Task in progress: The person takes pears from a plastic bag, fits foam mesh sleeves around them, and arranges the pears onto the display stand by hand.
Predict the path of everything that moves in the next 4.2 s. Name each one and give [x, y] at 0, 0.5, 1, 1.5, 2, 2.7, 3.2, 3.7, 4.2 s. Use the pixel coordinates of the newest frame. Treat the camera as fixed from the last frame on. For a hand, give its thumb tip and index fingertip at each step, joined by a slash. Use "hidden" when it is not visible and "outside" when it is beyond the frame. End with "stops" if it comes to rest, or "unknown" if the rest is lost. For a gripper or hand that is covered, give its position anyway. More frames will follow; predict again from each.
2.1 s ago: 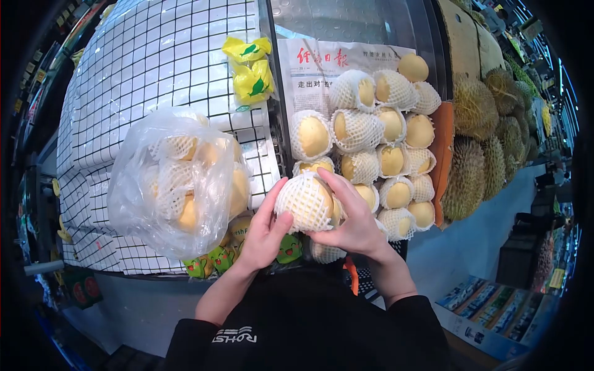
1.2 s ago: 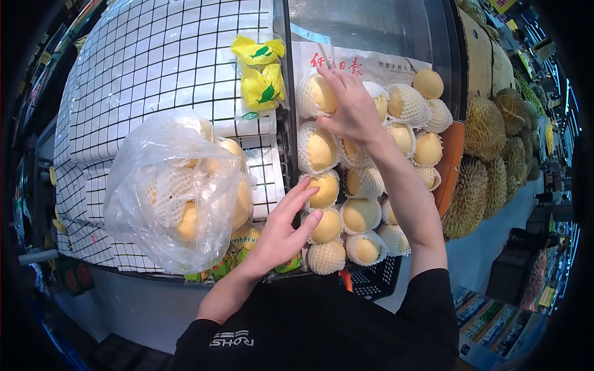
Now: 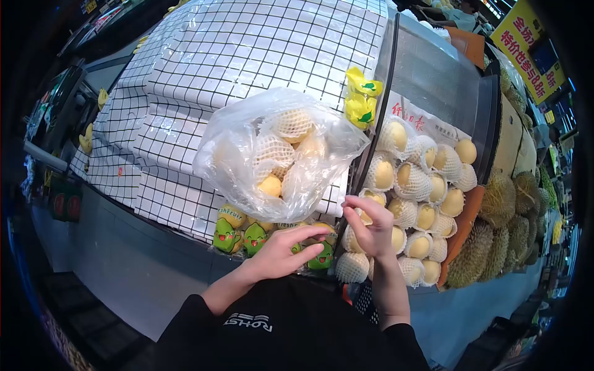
yellow pear in white foam sleeve: hidden [233, 160] [233, 160] [233, 160] [233, 160] [237, 161] [240, 161] [262, 147] [283, 109]
clear plastic bag of pears: [277, 156] [277, 156] [273, 156] [285, 155] [275, 151] [291, 149] [291, 153] [295, 157] [294, 151]
left hand: [320, 250]/[328, 231] [211, 184]/[210, 173] [222, 164]/[220, 147] [222, 166]/[222, 150] [212, 157]/[223, 150] [209, 147]/[227, 146] [216, 144]/[235, 145] [225, 135]/[220, 152] [225, 134]/[222, 150]
right hand: [345, 211]/[347, 198] [284, 167]/[277, 155] [249, 160]/[242, 145] [289, 127]/[307, 107] [257, 144]/[252, 130] [258, 165]/[247, 143] [249, 168]/[245, 149] [260, 172]/[251, 145] [269, 120]/[293, 95]

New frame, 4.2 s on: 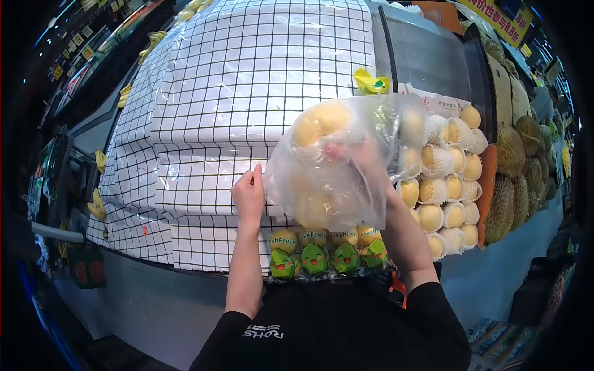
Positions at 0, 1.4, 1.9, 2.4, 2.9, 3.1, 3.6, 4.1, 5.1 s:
yellow pear in white foam sleeve: [323, 130] [313, 135] [379, 158] [367, 218] [385, 270] [405, 268] [425, 253] [423, 233] [462, 114]
clear plastic bag of pears: [336, 165] [322, 187] [316, 180] [319, 173] stops
left hand: [257, 166]/[257, 183] [268, 160]/[274, 140] [272, 164]/[272, 146] [337, 304]/[318, 250] [392, 303]/[362, 225] [417, 299]/[383, 231] [433, 270]/[405, 227] [414, 232]/[409, 218] [444, 172]/[432, 147]
right hand: [326, 145]/[328, 113] [313, 168]/[321, 107] [415, 162]/[374, 136] [377, 252]/[377, 180] [373, 308]/[424, 231] [395, 309]/[436, 229] [428, 280]/[449, 221] [434, 257]/[444, 203] [460, 129]/[466, 97]

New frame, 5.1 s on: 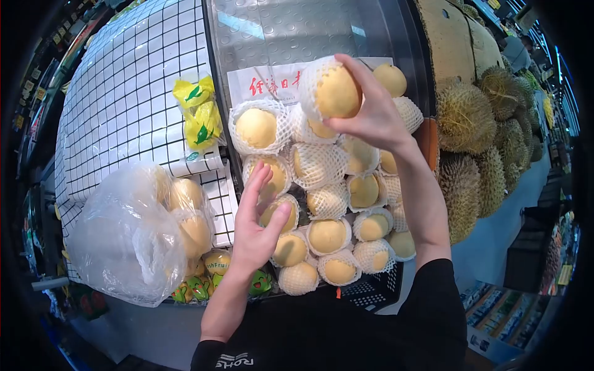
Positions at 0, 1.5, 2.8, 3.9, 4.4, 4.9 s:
yellow pear in white foam sleeve: [331, 91] [265, 66] [247, 83] stops
clear plastic bag of pears: [139, 234] [139, 234] [139, 234] [141, 241] [152, 235] [157, 234]
left hand: [286, 205]/[266, 166] [291, 166]/[281, 134] [267, 285]/[261, 258] [127, 242]/[124, 230] [156, 246]/[154, 231] [161, 246]/[161, 231]
right hand: [330, 119]/[336, 58] [274, 84]/[268, 38] [251, 162]/[247, 141] [153, 230]/[153, 223] [186, 221]/[184, 214] [166, 240]/[158, 225]

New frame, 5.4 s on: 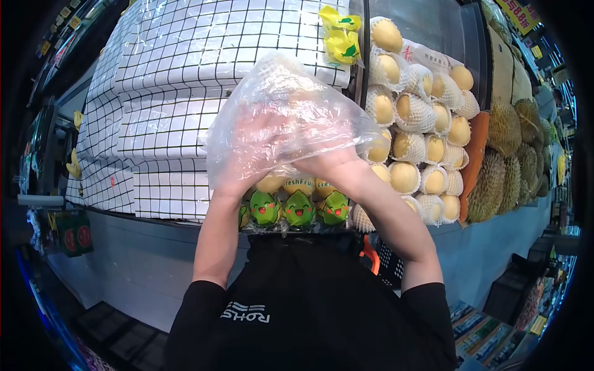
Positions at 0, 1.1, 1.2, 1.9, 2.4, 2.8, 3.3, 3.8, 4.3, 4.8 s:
yellow pear in white foam sleeve: [303, 116] [307, 114] [308, 111] [305, 105] [309, 106] [320, 117] [347, 154] [355, 169] [361, 171] [402, 156]
empty white foam mesh sleeve: hidden hidden hidden hidden hidden hidden [316, 197] [334, 221] [344, 221] [393, 195]
left hand: [277, 137]/[280, 116] [285, 146]/[281, 103] [288, 147]/[280, 102] [307, 148]/[283, 88] [317, 144]/[284, 87] [319, 157]/[283, 95] [340, 171]/[319, 122] [331, 161]/[342, 150] [335, 168]/[349, 151] [410, 183]/[369, 119]
right hand: [288, 140]/[283, 112] [298, 137]/[312, 94] [300, 133]/[317, 95] [307, 107]/[318, 84] [303, 121]/[327, 81] [317, 129]/[333, 90] [352, 163]/[350, 123] [373, 183]/[370, 133] [387, 185]/[378, 142] [398, 189]/[406, 124]

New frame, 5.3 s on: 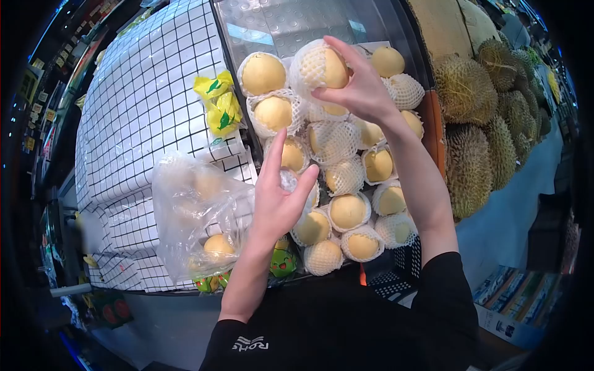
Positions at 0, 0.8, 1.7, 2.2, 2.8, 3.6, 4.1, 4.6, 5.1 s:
yellow pear in white foam sleeve: [319, 70] [304, 59] [304, 62] [302, 63] [356, 31] [411, 41] [385, 48] [384, 53] [381, 51]
bare yellow pear: [387, 62] [387, 62] [387, 62] [387, 62] [380, 54] [370, 43] [353, 40] [350, 36] [334, 52]
empty white foam mesh sleeve: [289, 181] [318, 130] hidden hidden hidden hidden hidden [340, 81] [324, 112]
left hand: [314, 169]/[281, 131] [325, 87]/[298, 72] [339, 135]/[323, 111] [338, 132]/[321, 107] [352, 98]/[341, 78] [382, 54]/[363, 38] [367, 37]/[331, 32] [364, 29]/[335, 32] [323, 42]/[320, 46]
right hand: [318, 92]/[327, 41] [313, 79]/[296, 42] [304, 57]/[312, 37] [304, 84]/[301, 42] [346, 44]/[362, 14] [398, 52]/[428, 29] [376, 61]/[385, 30] [372, 63]/[389, 31] [370, 61]/[377, 32]

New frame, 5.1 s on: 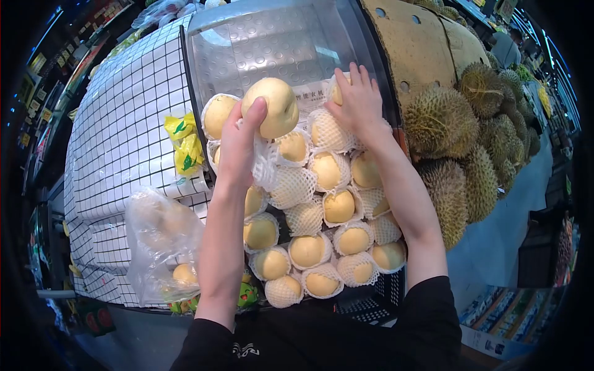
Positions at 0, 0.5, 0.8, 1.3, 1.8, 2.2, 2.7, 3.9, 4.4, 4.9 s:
yellow pear in white foam sleeve: [343, 90] [347, 92] [352, 95] [352, 95] [349, 94] [355, 97] [351, 102] [344, 102] stops
bare yellow pear: [270, 108] [270, 127] [285, 130] [302, 103] [342, 56] [345, 62] [350, 64] [343, 72] stops
empty white foam mesh sleeve: [264, 167] [261, 184] [271, 184] [284, 160] [318, 133] hidden hidden [252, 256] [247, 295] [232, 310]
left hand: [259, 98]/[268, 95] [268, 123]/[266, 111] [289, 128]/[273, 110] [311, 101]/[287, 88] [355, 104]/[326, 82] [357, 105]/[334, 84] [352, 106]/[336, 87] [241, 262]/[237, 233] [228, 294]/[223, 269] [210, 305]/[217, 296]
right hand: [332, 100]/[341, 68] [339, 99]/[344, 73] [320, 125]/[320, 87] [303, 130]/[307, 76] [341, 69]/[342, 40] [338, 66]/[346, 50] [338, 70]/[352, 51] [263, 265]/[252, 237] [262, 274]/[257, 265] [238, 301]/[247, 298]

